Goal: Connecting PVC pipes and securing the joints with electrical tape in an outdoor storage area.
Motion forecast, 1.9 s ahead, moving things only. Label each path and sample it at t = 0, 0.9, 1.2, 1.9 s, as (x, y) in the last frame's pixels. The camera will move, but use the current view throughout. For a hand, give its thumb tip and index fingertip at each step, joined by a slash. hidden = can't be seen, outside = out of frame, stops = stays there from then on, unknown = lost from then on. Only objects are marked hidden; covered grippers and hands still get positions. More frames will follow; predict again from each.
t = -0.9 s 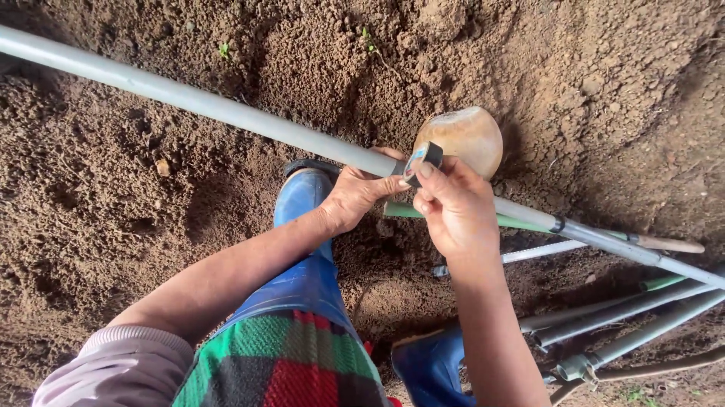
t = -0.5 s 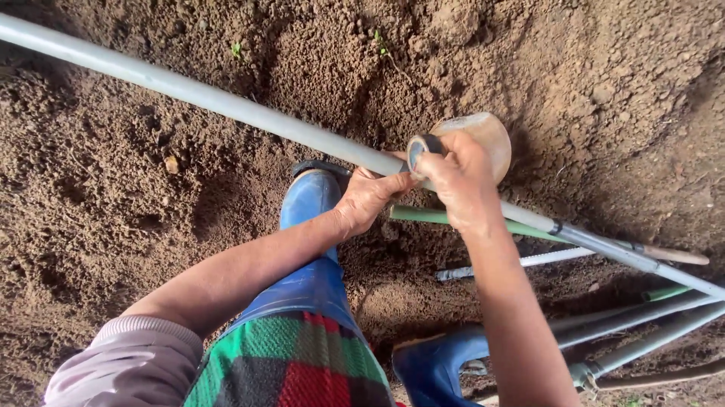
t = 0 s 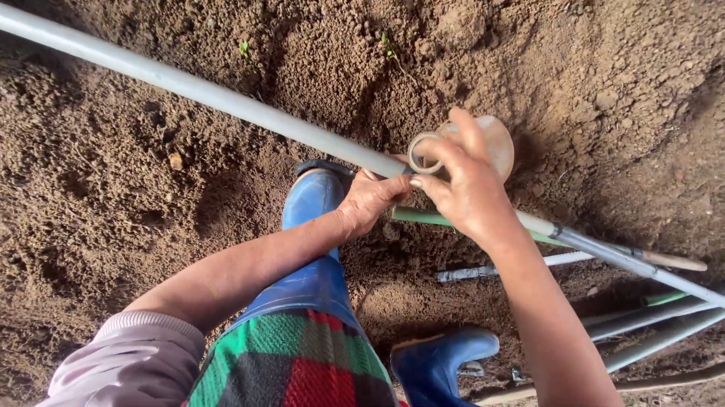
long gray PVC pipe: (367, 158) (365, 144) (375, 143) (376, 164)
roll of black electrical tape: (427, 153) (439, 131) (443, 123) (544, 124)
left hand: (420, 184)/(412, 179) (424, 167)/(405, 170) (428, 164)/(420, 170) (429, 173)/(416, 173)
right hand: (422, 176)/(417, 148) (426, 155)/(439, 143) (428, 140)/(443, 131) (532, 129)/(540, 129)

